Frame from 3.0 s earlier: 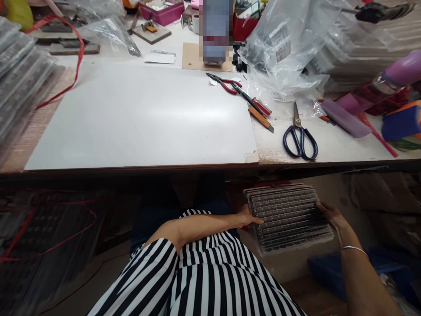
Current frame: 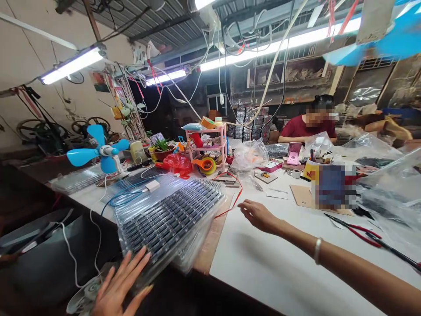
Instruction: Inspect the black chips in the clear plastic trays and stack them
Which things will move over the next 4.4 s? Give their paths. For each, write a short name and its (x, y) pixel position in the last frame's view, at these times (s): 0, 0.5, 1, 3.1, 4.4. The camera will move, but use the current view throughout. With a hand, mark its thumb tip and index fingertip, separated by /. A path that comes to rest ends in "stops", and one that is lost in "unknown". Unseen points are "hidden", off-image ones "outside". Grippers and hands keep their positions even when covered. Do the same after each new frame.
clear tray of black chips: (170, 219) (173, 233) (296, 278) (312, 273) (308, 269)
clear ribbed plastic tray cover: (170, 219) (173, 233) (296, 278) (312, 273) (308, 269)
right hand: (241, 209)/(236, 210) (222, 205)/(223, 204) (389, 309)/(363, 286) unknown

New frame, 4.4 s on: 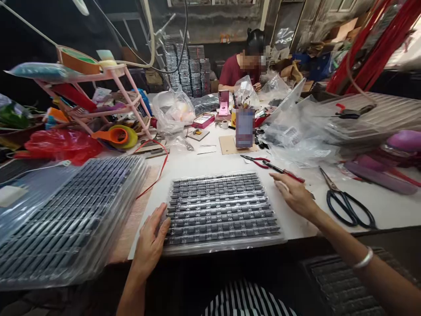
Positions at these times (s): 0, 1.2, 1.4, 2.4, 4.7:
clear tray of black chips: (220, 211) (232, 190) (222, 206) (218, 200) (217, 203)
clear ribbed plastic tray cover: hidden (232, 191) (221, 209) (216, 201) hidden
left hand: (168, 219)/(166, 203) (134, 204)/(146, 201) (154, 188)/(159, 199) (164, 208)/(165, 196) (181, 187)/(176, 177)

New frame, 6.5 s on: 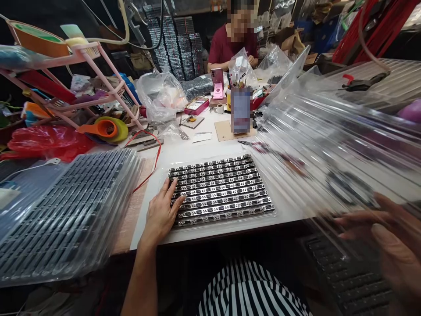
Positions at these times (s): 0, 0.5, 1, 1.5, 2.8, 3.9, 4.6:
clear tray of black chips: (218, 190) (214, 192) (220, 194) (213, 193) (214, 191) (219, 209) (218, 198)
clear ribbed plastic tray cover: hidden hidden (235, 173) (212, 194) (214, 193) (219, 214) hidden
left hand: (183, 194)/(176, 178) (161, 189)/(163, 178) (133, 206)/(147, 193) (161, 208)/(157, 191) (165, 205)/(162, 189) (135, 225)/(144, 213) (164, 190)/(160, 199)

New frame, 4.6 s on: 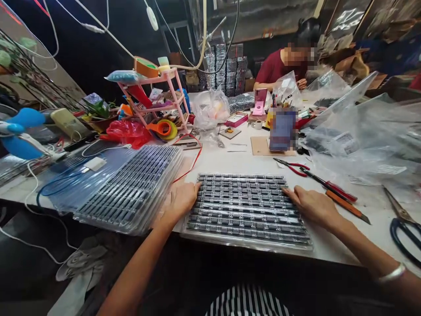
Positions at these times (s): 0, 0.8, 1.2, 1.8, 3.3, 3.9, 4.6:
clear ribbed plastic tray cover: (245, 209) (241, 205) (119, 158) (130, 186) stops
left hand: (199, 187)/(194, 194) (192, 200)/(192, 191) (85, 215)/(52, 209) (178, 222)/(165, 200) (232, 205)/(222, 179) (230, 239)/(221, 202) (210, 212)/(203, 189)
right hand: (285, 193)/(294, 201) (291, 220)/(287, 201) (303, 204)/(299, 186) (300, 210)/(297, 198) (304, 210)/(300, 201) stops

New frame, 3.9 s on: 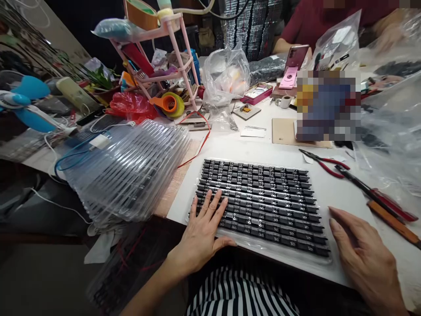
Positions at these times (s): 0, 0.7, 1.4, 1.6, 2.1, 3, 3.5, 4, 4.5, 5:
left hand: (234, 240)/(228, 198) (215, 206)/(208, 180) (215, 171)/(208, 154) (211, 169)/(204, 153) (199, 163)/(201, 158) (183, 159)/(190, 156) (181, 158)/(192, 158) (183, 158)/(192, 157) (189, 159)/(195, 155) (205, 175)/(202, 162)
right hand: (335, 226)/(330, 210) (337, 222)/(330, 208) (335, 222)/(330, 208) (335, 220)/(328, 205) (313, 177)/(306, 168) (342, 170)/(333, 163) (341, 168)/(330, 163) (341, 169)/(331, 166) (330, 171)/(325, 168) (315, 186)/(313, 180)

